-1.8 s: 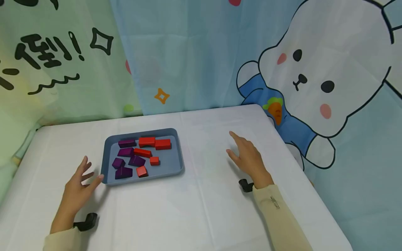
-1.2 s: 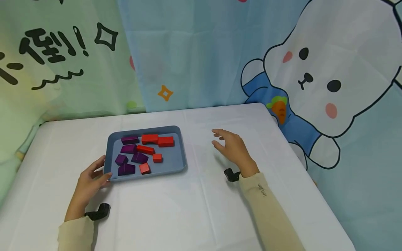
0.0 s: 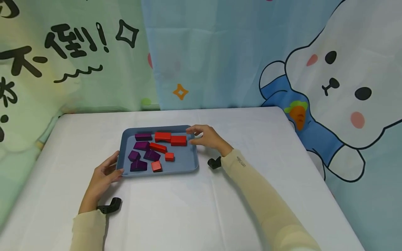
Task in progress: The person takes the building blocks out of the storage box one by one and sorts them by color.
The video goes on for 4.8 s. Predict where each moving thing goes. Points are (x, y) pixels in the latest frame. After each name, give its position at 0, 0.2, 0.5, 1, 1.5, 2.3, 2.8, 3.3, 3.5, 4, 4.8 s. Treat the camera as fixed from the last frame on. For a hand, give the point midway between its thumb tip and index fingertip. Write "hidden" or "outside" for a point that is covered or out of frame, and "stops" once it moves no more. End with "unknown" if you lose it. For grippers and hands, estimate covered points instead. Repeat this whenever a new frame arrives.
red rectangular block: (178, 141) (178, 141) (179, 140) (184, 137) (202, 132) (210, 136) stops
red arch block: (163, 137) (163, 137) (163, 137) (163, 137) (163, 137) (163, 137) (163, 137) (163, 137) (163, 137) (163, 136) (174, 129)
right hand: (202, 136) (199, 137) (196, 139) (201, 135) (218, 131) (226, 134) (218, 127) (195, 123) (188, 125) (182, 133) (192, 128)

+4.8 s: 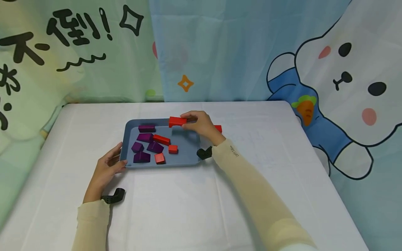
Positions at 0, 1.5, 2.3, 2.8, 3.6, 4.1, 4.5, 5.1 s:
red arch block: (178, 122) (233, 127) stops
small red cube: (173, 149) (173, 149) (173, 149) (173, 149) (173, 149) (175, 146) (205, 135) (247, 122)
right hand: (196, 121) (247, 125) (245, 124) (218, 131) (186, 145) (189, 144) (218, 133) (258, 121)

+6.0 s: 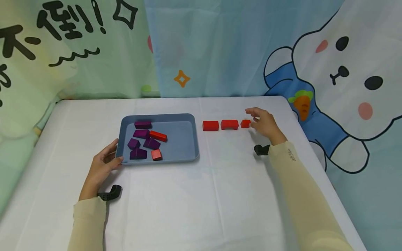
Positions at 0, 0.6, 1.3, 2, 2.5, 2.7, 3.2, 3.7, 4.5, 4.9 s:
chunky red wedge block: (156, 155) (156, 155) (156, 155) (157, 154) (164, 147) (174, 141) (209, 128) (241, 120) (258, 122) (258, 123)
right hand: (257, 118) (232, 119) (188, 139) (172, 151) (179, 145) (188, 139) (222, 126) (252, 118) (268, 120) (269, 120)

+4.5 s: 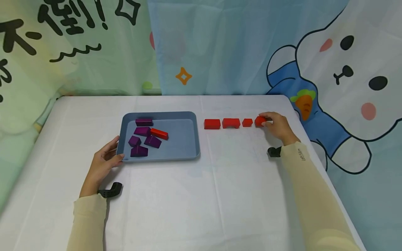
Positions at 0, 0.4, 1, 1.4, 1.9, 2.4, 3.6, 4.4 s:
long thin red block: (160, 134) (160, 134) (160, 134) (160, 134) (160, 134) (159, 133) (224, 123) (272, 115)
right hand: (270, 120) (271, 119) (241, 112) (214, 118) (186, 129) (178, 133) (238, 121) (285, 114)

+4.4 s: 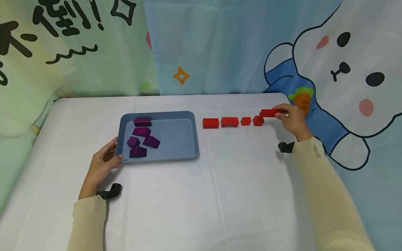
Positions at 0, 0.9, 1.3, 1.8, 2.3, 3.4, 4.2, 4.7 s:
long thin red block: (270, 113) (273, 120) stops
purple pointed block: (151, 142) (151, 142) (151, 142) (151, 142) (151, 142) (151, 141) (182, 131) (210, 128)
right hand: (283, 112) (286, 120) (287, 114) (244, 116) (206, 124) (165, 138) (197, 129) (224, 127)

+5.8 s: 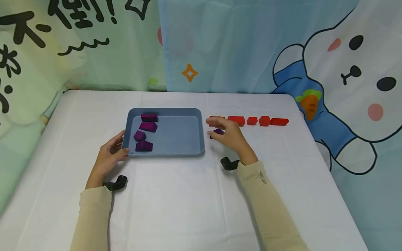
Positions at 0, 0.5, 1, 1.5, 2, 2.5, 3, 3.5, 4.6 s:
purple angular block: (144, 146) (144, 146) (144, 146) (144, 147) (151, 143) (183, 138) (218, 130) (236, 132) hidden
right hand: (221, 127) (186, 133) (165, 140) (159, 144) (168, 142) (199, 136) (232, 130) (248, 131) (223, 126)

